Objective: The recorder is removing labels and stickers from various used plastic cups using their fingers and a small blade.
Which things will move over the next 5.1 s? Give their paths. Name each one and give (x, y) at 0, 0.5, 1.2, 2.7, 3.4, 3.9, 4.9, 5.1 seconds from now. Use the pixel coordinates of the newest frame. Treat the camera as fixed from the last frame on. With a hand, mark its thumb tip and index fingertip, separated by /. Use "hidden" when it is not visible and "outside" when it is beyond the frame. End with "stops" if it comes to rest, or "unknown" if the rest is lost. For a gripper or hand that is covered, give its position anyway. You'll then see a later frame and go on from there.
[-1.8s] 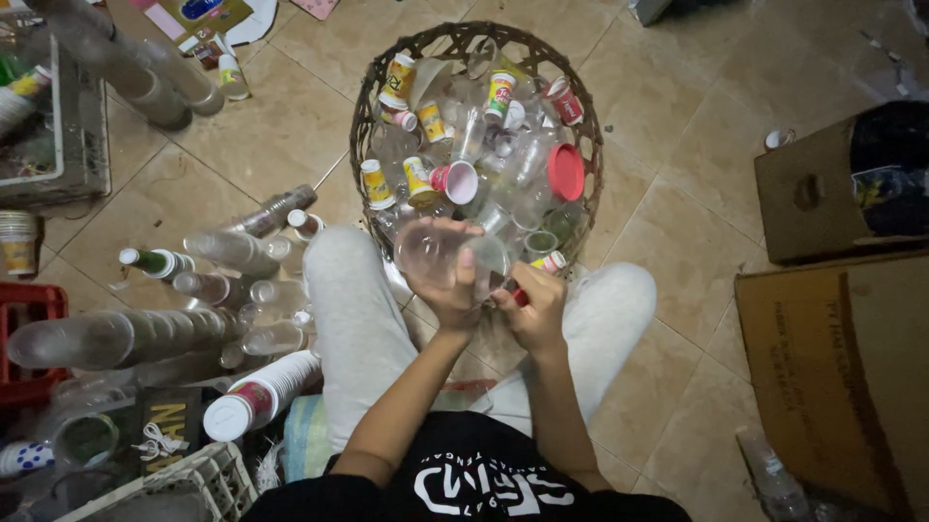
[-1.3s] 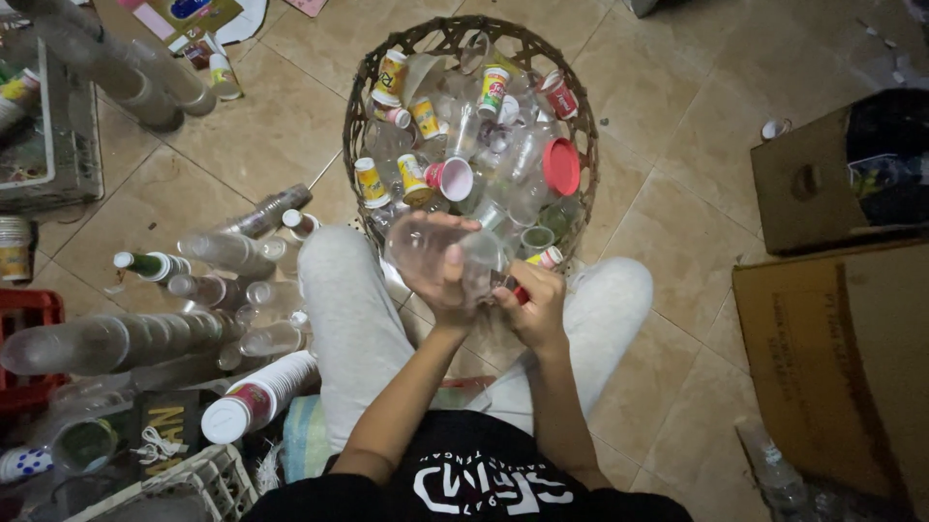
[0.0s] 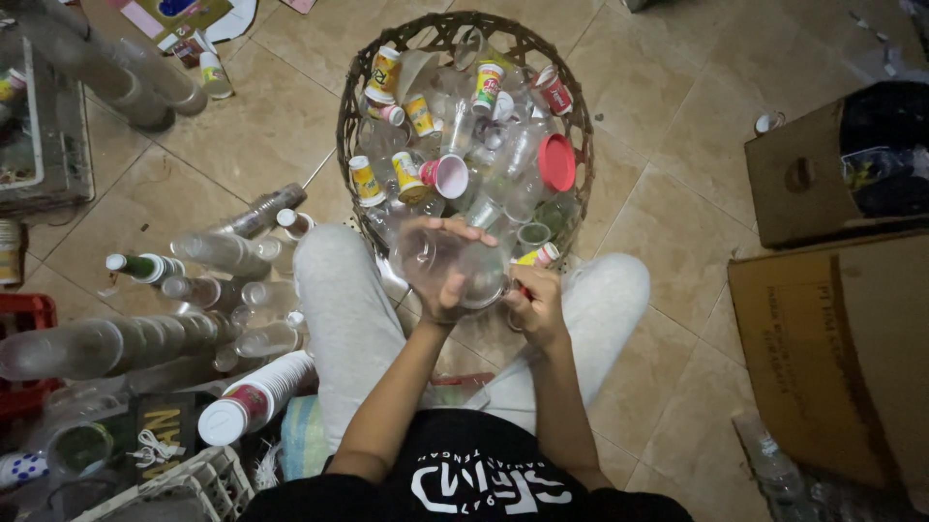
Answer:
clear plastic cup: (450, 264) (415, 282) (387, 250) (450, 260) (459, 261) (456, 248) (457, 252) (470, 262)
red-handled utility knife: (520, 291) (489, 298) (461, 296) (516, 293) (523, 288) (523, 286) (523, 282) (529, 276)
left hand: (465, 281)/(437, 223) (434, 305)/(400, 250) (375, 257)/(353, 205) (473, 273)/(429, 212) (473, 280)/(442, 202) (491, 244)/(427, 193) (487, 251)/(427, 206) (503, 270)/(450, 222)
right hand: (502, 293)/(514, 297) (465, 297)/(480, 302) (429, 294)/(454, 290) (500, 292)/(507, 299) (511, 293)/(505, 288) (505, 284)/(511, 282) (504, 277)/(516, 293) (520, 263)/(521, 285)

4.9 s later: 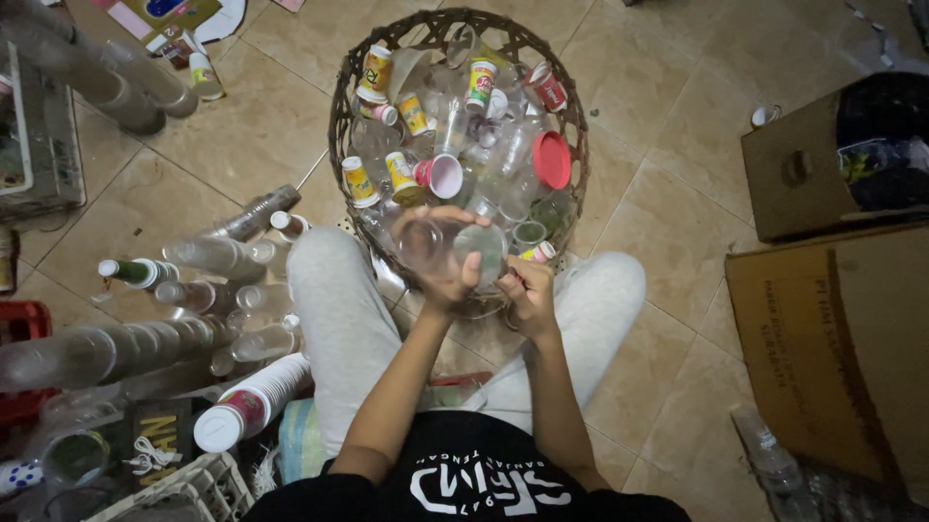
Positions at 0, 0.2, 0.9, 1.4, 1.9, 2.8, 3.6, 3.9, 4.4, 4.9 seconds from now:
clear plastic cup: (451, 252) (464, 263) (456, 256) (462, 265) (456, 251) (424, 246) (388, 216) (405, 221) (414, 227) (428, 231)
red-handled utility knife: (518, 281) (524, 276) (520, 278) (523, 273) (523, 271) (531, 284) (503, 276) (510, 271) (526, 256) (508, 292)
left hand: (482, 251)/(420, 207) (498, 270)/(444, 223) (489, 257)/(438, 215) (494, 272)/(452, 224) (485, 262)/(436, 207) (448, 248)/(403, 210) (397, 205)/(352, 180) (436, 218)/(377, 182) (436, 227)/(400, 186) (435, 225)/(405, 184)
right hand: (499, 277)/(511, 292) (515, 263)/(516, 285) (503, 275)/(505, 292) (508, 268)/(513, 286) (488, 271)/(501, 242) (536, 255)/(524, 260) (484, 276)/(492, 267) (480, 258)/(503, 253) (522, 236)/(515, 211) (482, 293)/(478, 278)

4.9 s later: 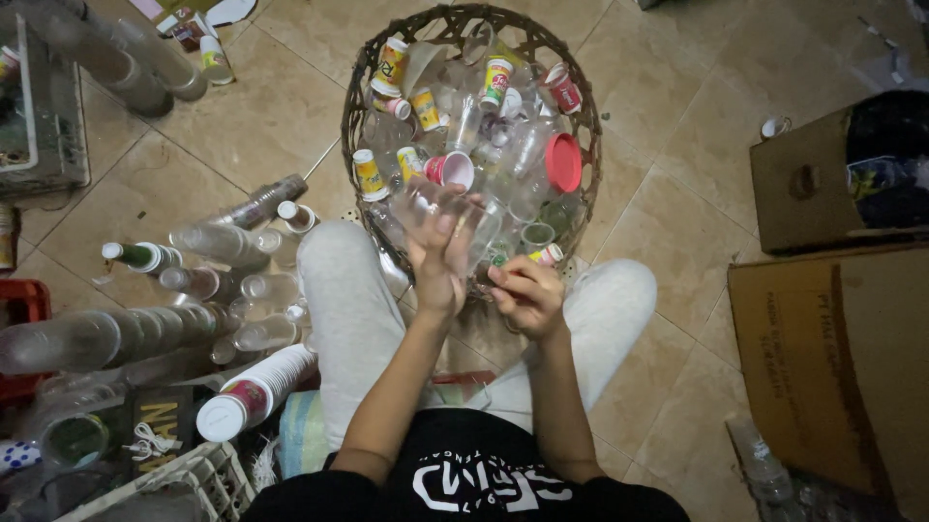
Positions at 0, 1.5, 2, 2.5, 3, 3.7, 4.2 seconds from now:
clear plastic cup: (441, 225) (418, 224) (455, 227) (468, 222) (481, 235) (449, 253) (457, 256)
red-handled utility knife: (517, 290) (561, 299) (502, 277) (512, 279) (539, 288) (536, 295) (539, 284)
left hand: (449, 219)/(420, 176) (435, 215)/(402, 201) (454, 213)/(443, 194) (467, 212)/(473, 189) (512, 236)/(486, 213) (499, 236)/(414, 201) (502, 242)/(412, 212)
right hand: (491, 290)/(488, 275) (567, 243)/(561, 232) (481, 272)/(479, 260) (487, 287)/(490, 276) (507, 288)/(513, 288) (509, 293)/(507, 281) (514, 270)/(516, 265)

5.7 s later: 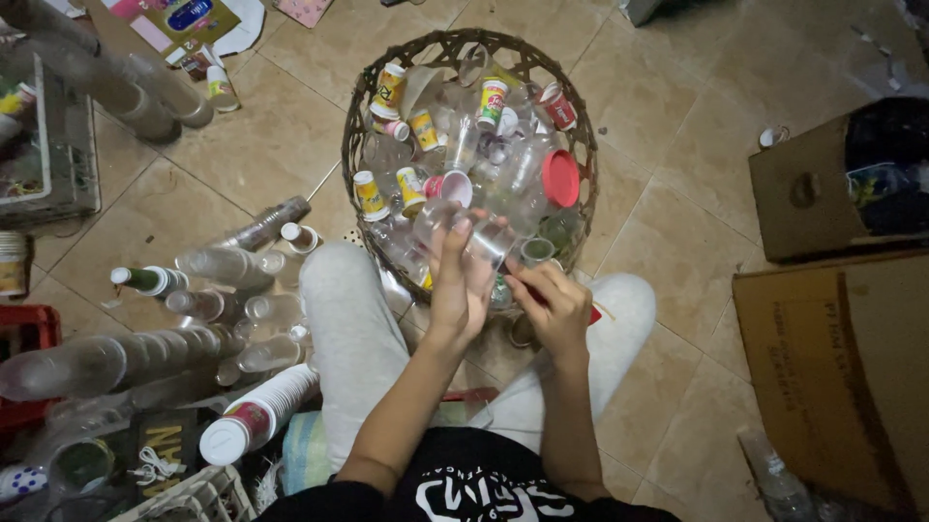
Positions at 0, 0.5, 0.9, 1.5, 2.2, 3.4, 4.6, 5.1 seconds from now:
clear plastic cup: (464, 235) (464, 241) (442, 238) (451, 248) (449, 244) (463, 242) (444, 241) (456, 248)
red-handled utility knife: (552, 287) (550, 279) (518, 288) (540, 278) (512, 298) (541, 279) (523, 296) (545, 283)
left hand: (464, 222)/(464, 205) (448, 221)/(466, 220) (427, 219)/(447, 201) (456, 220)/(473, 213) (441, 219)/(458, 209) (449, 216)/(477, 206) (439, 233)/(451, 203) (455, 226)/(476, 218)
right hand: (509, 277)/(513, 276) (514, 264)/(518, 263) (493, 283)/(493, 279) (504, 268)/(508, 267) (486, 299)/(485, 292) (506, 275)/(510, 273) (482, 291)/(484, 288) (503, 277)/(507, 276)

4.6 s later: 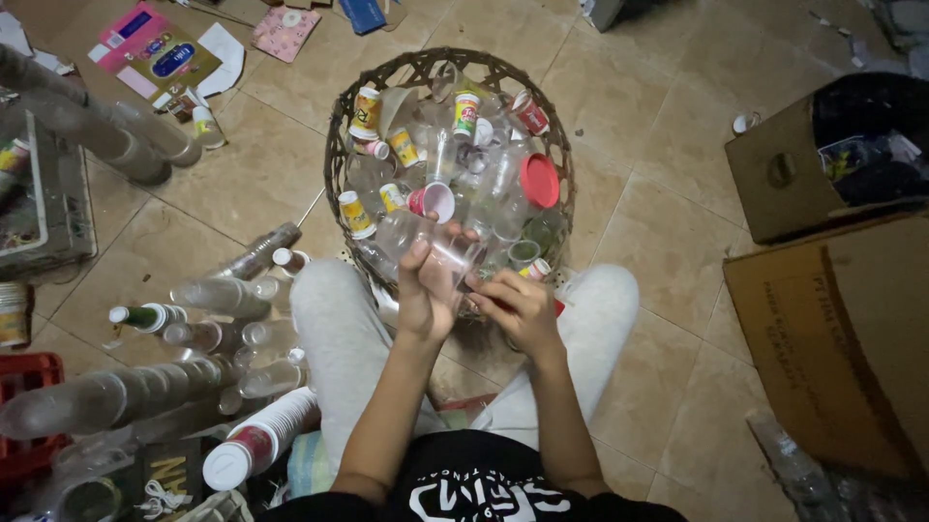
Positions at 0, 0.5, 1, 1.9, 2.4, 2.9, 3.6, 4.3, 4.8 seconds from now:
clear plastic cup: (430, 251) (443, 257) (405, 263) (408, 252) (423, 245) (457, 251) (449, 246) (456, 258) (406, 235)
red-handled utility knife: (511, 299) (533, 285) (529, 271) (507, 292) (505, 278) (543, 288) (531, 304) (546, 279) (503, 308)
left hand: (423, 244)/(434, 214) (440, 236)/(460, 227) (388, 238)/(404, 238) (391, 237)/(408, 237) (409, 241)/(424, 235) (462, 260)/(464, 226) (460, 257)/(459, 221) (473, 248)/(460, 235) (398, 225)/(410, 218)
right hand: (470, 297)/(472, 294) (491, 282)/(495, 281) (501, 259)/(498, 245) (480, 291)/(494, 287) (485, 270)/(493, 246) (496, 279)/(518, 268) (505, 305)/(506, 279) (507, 271)/(505, 259) (492, 268)/(491, 235)

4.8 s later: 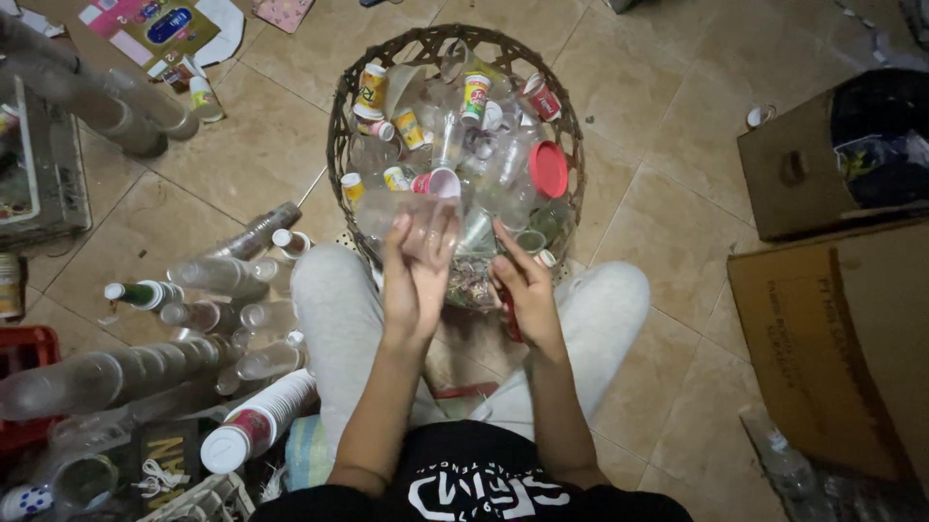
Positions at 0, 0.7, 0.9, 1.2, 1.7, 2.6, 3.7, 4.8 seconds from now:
clear plastic cup: (411, 223) (413, 227) (426, 229) (440, 219) (441, 218) (450, 242) (436, 260) (444, 272)
red-handled utility knife: (508, 300) (521, 272) (525, 277) (528, 264) (541, 298) (522, 292) (528, 306) (519, 304)
left hand: (403, 213)/(416, 206) (384, 222)/(413, 212) (391, 221)/(429, 200) (397, 215)/(442, 185) (403, 203)/(452, 174) (444, 249)/(447, 194) (472, 263)/(408, 211) (471, 272)/(414, 234)
right hand: (498, 259)/(497, 224) (509, 279)/(515, 266) (506, 274)/(517, 267) (503, 264)/(520, 257) (541, 291)/(537, 251) (488, 299)/(482, 288) (503, 318)/(501, 304) (503, 310)/(491, 295)

